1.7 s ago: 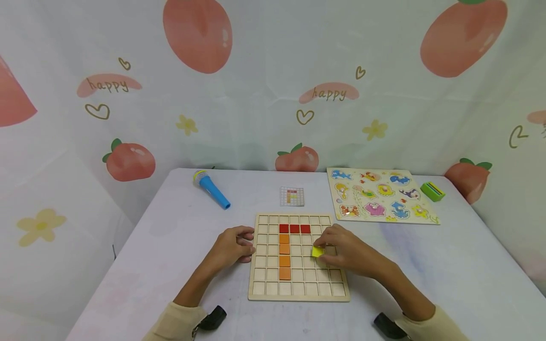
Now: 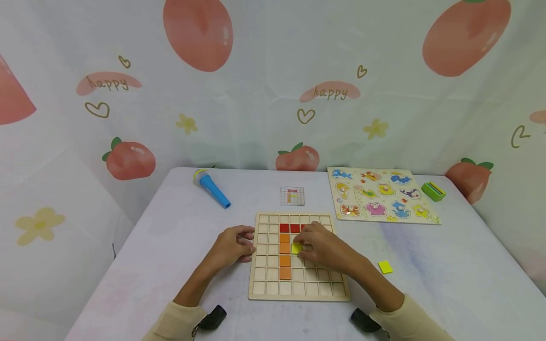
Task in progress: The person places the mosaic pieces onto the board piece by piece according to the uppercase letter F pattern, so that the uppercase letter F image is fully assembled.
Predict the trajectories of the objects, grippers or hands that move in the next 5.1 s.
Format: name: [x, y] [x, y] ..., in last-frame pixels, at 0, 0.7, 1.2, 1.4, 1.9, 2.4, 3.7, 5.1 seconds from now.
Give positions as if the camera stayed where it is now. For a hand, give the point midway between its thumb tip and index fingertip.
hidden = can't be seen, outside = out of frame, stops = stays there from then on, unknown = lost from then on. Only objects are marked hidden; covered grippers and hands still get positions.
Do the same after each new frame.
yellow square mosaic tile: [385, 267] [385, 267] [385, 267] [385, 267] [385, 267] [385, 267] [386, 269] [348, 256]
right hand: [294, 252] [305, 250] [329, 250] [338, 252] [359, 257] [371, 263] [384, 275] [346, 260]

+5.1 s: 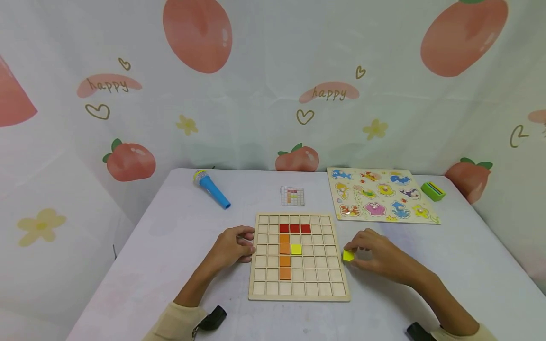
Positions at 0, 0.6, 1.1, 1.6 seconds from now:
yellow square mosaic tile: [348, 256] [326, 250] [315, 249] hidden
right hand: [346, 260] [324, 254] [312, 252] unknown

